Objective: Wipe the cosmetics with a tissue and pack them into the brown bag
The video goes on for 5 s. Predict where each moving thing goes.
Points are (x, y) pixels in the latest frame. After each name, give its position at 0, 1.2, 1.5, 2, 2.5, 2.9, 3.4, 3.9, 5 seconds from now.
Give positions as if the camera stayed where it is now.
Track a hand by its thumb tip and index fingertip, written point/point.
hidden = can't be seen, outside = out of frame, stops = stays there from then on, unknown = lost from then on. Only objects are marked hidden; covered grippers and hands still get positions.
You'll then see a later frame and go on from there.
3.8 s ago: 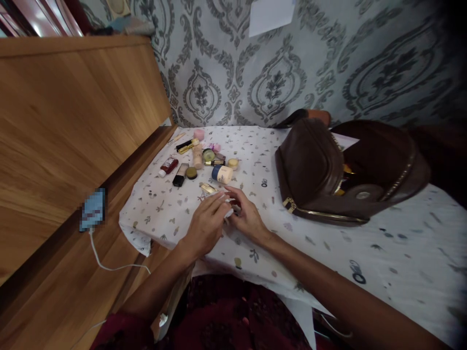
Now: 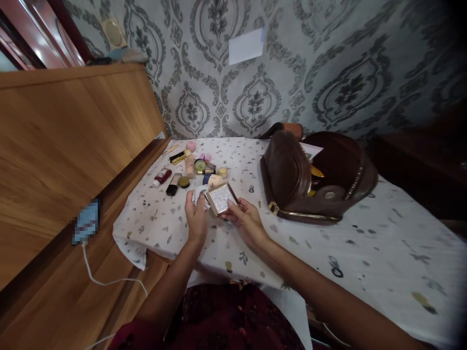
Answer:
white tissue: (200, 198) (217, 207) (227, 216) (210, 206) (227, 219) (227, 219) (205, 205) (222, 221) (231, 213)
square glass perfume bottle: (222, 199) (223, 213) (222, 204) (219, 212) (219, 206) (219, 207) (219, 211) (220, 208) (217, 204)
left hand: (202, 192)/(200, 190) (208, 210)/(220, 204) (217, 218)/(233, 215) (202, 211)/(215, 204) (226, 226)/(232, 216) (226, 221)/(231, 219) (206, 204)/(209, 202) (222, 220)/(225, 218) (231, 212)/(234, 210)
right hand: (227, 201)/(228, 203) (223, 213)/(219, 205) (221, 224)/(221, 212) (220, 224)/(218, 206) (230, 210)/(222, 205) (228, 206)/(222, 205) (226, 207)/(222, 206) (227, 207)/(222, 206) (234, 200)/(223, 205)

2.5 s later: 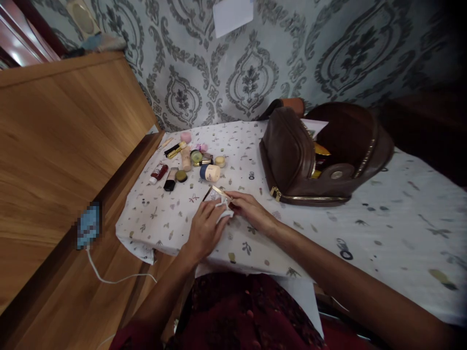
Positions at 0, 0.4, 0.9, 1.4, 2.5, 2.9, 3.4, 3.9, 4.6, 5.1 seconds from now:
white tissue: (225, 211) (226, 211) (203, 198) (221, 214) (229, 204) (205, 192) (184, 201) (202, 204) (230, 212) (204, 201)
left hand: (226, 218)/(231, 207) (224, 213)/(230, 211) (204, 197)/(206, 195) (221, 212)/(224, 210) (229, 204)/(232, 201) (208, 190)/(209, 191) (190, 196)/(190, 199) (205, 203)/(209, 201) (230, 212)/(234, 213) (205, 202)/(209, 201)
right hand: (228, 201)/(220, 196) (225, 197)/(220, 197) (224, 199)/(220, 198) (224, 199)/(220, 197) (231, 191)/(221, 197) (222, 204)/(222, 199) (224, 219)/(211, 213) (223, 218)/(218, 187) (224, 219)/(226, 176) (225, 219)/(222, 182)

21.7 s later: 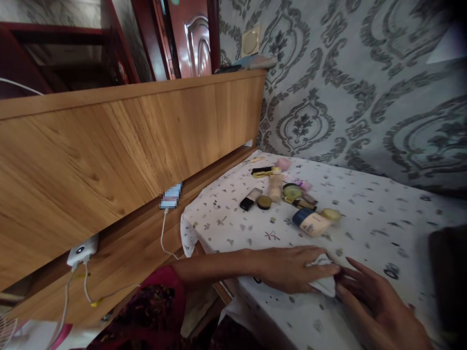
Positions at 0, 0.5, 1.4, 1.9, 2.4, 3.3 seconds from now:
white tissue: (323, 276) (351, 272) (315, 244) (311, 246) (363, 287) (309, 251)
dark red tube with white cap: (339, 274) (371, 283) (324, 287) (330, 270) (374, 300) (328, 268)
left hand: (320, 293)/(334, 266) (351, 287)/(362, 273) (317, 248)/(320, 239) (313, 247)/(320, 240) (348, 286)/(372, 289) (306, 256)/(319, 250)
right hand: (333, 282)/(341, 259) (348, 283)/(356, 257) (332, 306)/(327, 281) (356, 293)/(351, 282) (358, 297)/(357, 291) (350, 293)/(347, 284)

